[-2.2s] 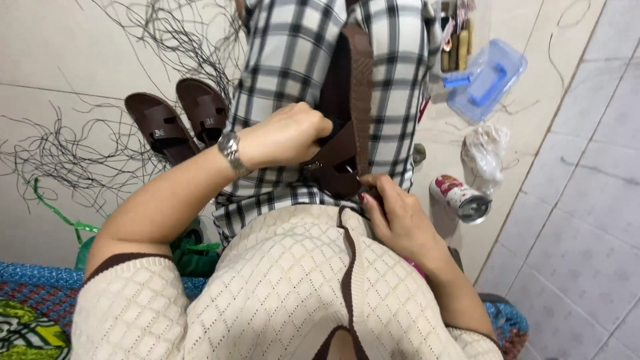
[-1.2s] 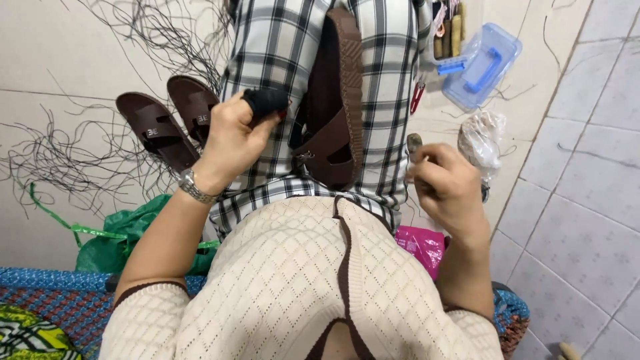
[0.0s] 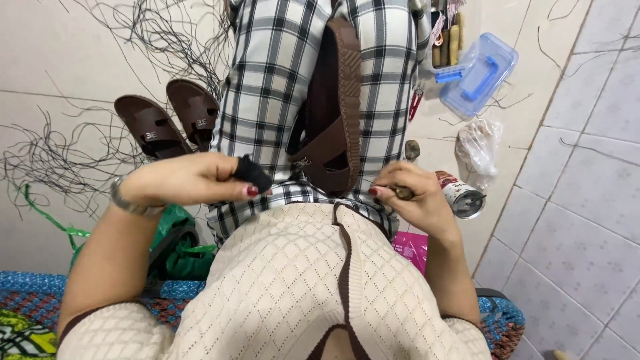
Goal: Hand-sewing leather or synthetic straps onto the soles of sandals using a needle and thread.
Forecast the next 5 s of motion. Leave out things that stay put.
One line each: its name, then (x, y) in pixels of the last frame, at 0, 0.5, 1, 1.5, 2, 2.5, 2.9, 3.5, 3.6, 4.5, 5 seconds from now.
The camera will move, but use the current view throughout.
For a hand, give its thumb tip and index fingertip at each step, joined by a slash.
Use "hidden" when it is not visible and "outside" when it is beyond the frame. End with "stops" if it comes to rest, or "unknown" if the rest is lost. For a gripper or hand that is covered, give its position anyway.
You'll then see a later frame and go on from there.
brown sandal: (332, 110) (332, 110) (338, 110) (340, 107) (338, 109) (330, 110) (330, 110) (330, 110) (330, 110) (344, 124) (340, 115)
wooden-handled sewing awl: (400, 191) (416, 166) (390, 181) (381, 183) (368, 182) (363, 179) (380, 197) (380, 197) (380, 197) (368, 196) (361, 191)
black sewing thread: (364, 190) (368, 182) hidden hidden hidden hidden (282, 154) (309, 152) (312, 153) hidden hidden
left hand: (247, 188)/(242, 201) (252, 104)/(272, 112) (334, 160)/(323, 128) (345, 150)/(306, 153) (344, 153)/(304, 150) (288, 159)/(298, 142) (267, 164)/(278, 121) (297, 161)/(308, 143) (300, 163)/(308, 145) (318, 161)/(303, 165) (319, 162)/(303, 169)
right hand: (375, 192)/(373, 186) (390, 167)/(388, 166) (386, 196)/(362, 171) (389, 194)/(363, 172) (379, 194)/(359, 180) (376, 186)/(364, 167) (377, 144)/(361, 126) (325, 154)/(315, 140) (323, 154)/(317, 148) (367, 203)/(363, 186) (364, 197)/(359, 179)

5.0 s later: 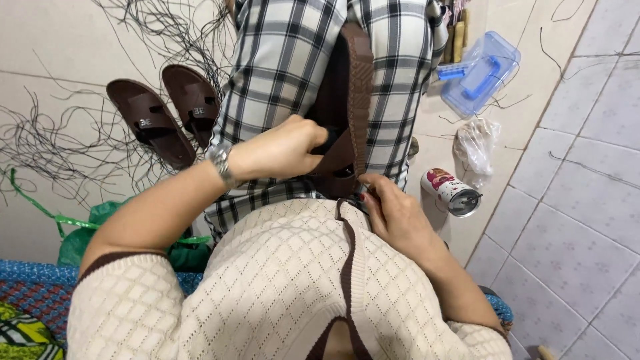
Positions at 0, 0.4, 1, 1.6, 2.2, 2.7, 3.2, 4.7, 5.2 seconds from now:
wooden-handled sewing awl: (367, 190) (373, 191) (414, 208) (412, 172) (379, 175) (387, 190) (396, 208) (510, 137) (393, 269)
black sewing thread: hidden hidden (381, 194) (379, 154) hidden hidden hidden hidden hidden
left hand: (322, 159)/(307, 165) (314, 155)/(296, 160) (290, 122)/(307, 111) (276, 105)/(280, 105) (293, 118)/(297, 115) (171, 84)/(139, 61) (270, 182)/(247, 178) (115, 94)/(117, 119) (339, 214)/(321, 225)
right hand: (367, 196)/(362, 178) (365, 198)/(365, 176) (416, 214)/(404, 209) (412, 159)/(404, 152) (378, 151)/(374, 154) (455, 149)/(451, 131) (380, 189)/(370, 190) (504, 126)/(513, 119) (355, 214)/(343, 202)

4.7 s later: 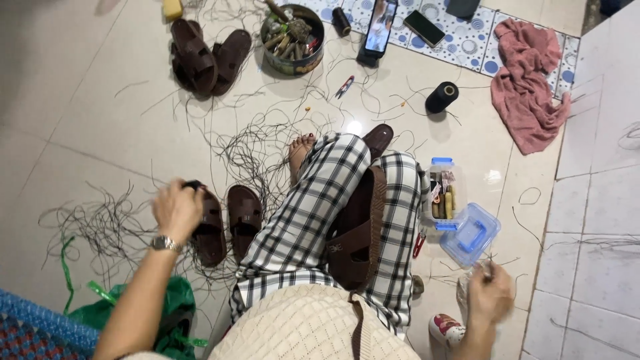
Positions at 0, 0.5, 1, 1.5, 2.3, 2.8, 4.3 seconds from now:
wooden-handled sewing awl: (487, 272) (394, 299) (450, 264) (405, 291) (394, 286) (384, 286) (377, 293)
left hand: (202, 189)/(192, 206) (353, 296)/(335, 307) (321, 255)/(304, 254) (359, 247)/(363, 232) (367, 250)/(346, 251) (309, 231)/(303, 236) (332, 227)/(326, 226)
right hand: (484, 268)/(490, 264) (366, 297)/(359, 281) (442, 269)/(440, 256) (402, 295)/(385, 279) (398, 302)/(381, 273) (386, 298)/(372, 274) (376, 311)/(376, 297)

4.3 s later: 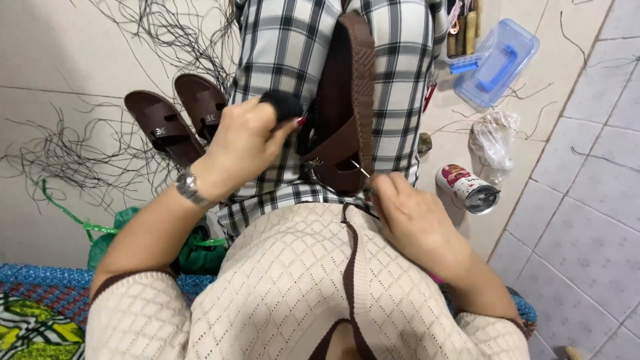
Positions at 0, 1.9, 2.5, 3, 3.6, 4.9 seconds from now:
wooden-handled sewing awl: (375, 183) hidden (409, 179) (446, 152) (402, 171) (385, 173)
left hand: (299, 120)/(292, 120) (270, 137)/(277, 127) (281, 160)/(244, 170) (166, 121)/(136, 110) (335, 143)/(323, 127) (342, 147)/(310, 146)
right hand: (376, 204)/(374, 188) (625, 185)/(636, 167) (381, 173)/(383, 175) (431, 151)/(434, 138) (395, 181)/(371, 163) (390, 182)/(362, 167)

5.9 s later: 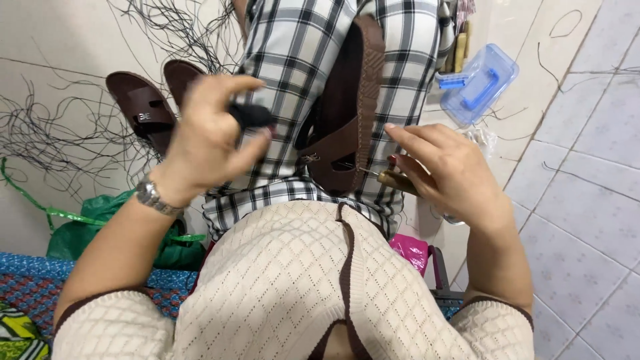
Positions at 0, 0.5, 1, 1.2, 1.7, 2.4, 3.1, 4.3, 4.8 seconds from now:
brown sandal: (347, 110) (347, 110) (347, 110) (359, 109) (365, 103) (349, 105) stops
wooden-handled sewing awl: (397, 182) (388, 181) (379, 180) (381, 183) (412, 187) (431, 211) (424, 173) hidden (488, 140)
black sewing thread: hidden hidden hidden hidden hidden (392, 192) (393, 162) hidden hidden
left hand: (270, 127)/(247, 131) (288, 147)/(304, 136) (314, 127)/(306, 125) (323, 149)/(325, 150) (327, 155)/(335, 142) (297, 120)/(312, 100) (301, 119)/(303, 123) (251, 147)/(253, 127) (257, 172)/(262, 159)
right hand: (397, 156)/(387, 132) (354, 139)/(340, 120) (381, 189)/(376, 171) (383, 193)/(373, 169) (418, 195)/(385, 170) (428, 216)/(423, 208) (421, 175)/(414, 162) unknown

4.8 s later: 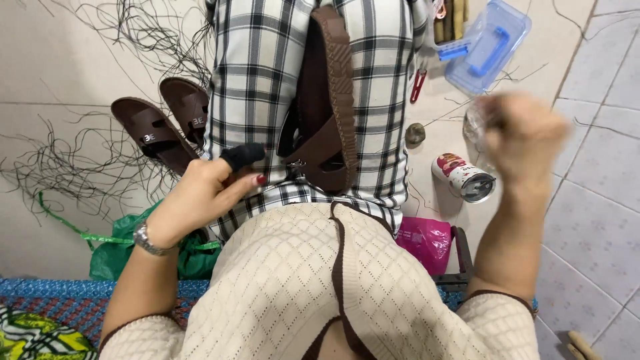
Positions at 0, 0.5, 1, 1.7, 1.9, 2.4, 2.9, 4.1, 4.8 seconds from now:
brown sandal: (323, 104) (323, 104) (323, 104) (323, 104) (323, 104) (323, 104) (331, 104) (326, 66) (311, 87)
wooden-handled sewing awl: (490, 115) (394, 160) (431, 142) (395, 189) (387, 225) (361, 239) (367, 143) (339, 125) (441, 138)
black sewing thread: hidden (356, 160) (383, 153) (355, 179) (354, 200) hidden hidden hidden hidden
left hand: (248, 183)/(253, 168) (274, 196)/(285, 172) (172, 173)/(166, 179) (323, 170)/(321, 168) (335, 188)/(331, 178) (215, 164)/(187, 175) (126, 156)/(105, 126) (320, 134)/(323, 117) (297, 153)/(304, 142)
right hand: (487, 117)/(475, 114) (369, 156)/(370, 158) (406, 147)/(405, 131) (374, 187)/(370, 176) (359, 225)/(358, 223) (346, 243)/(334, 238) (348, 144)/(365, 76) (336, 123)/(335, 66) (444, 137)/(445, 126)

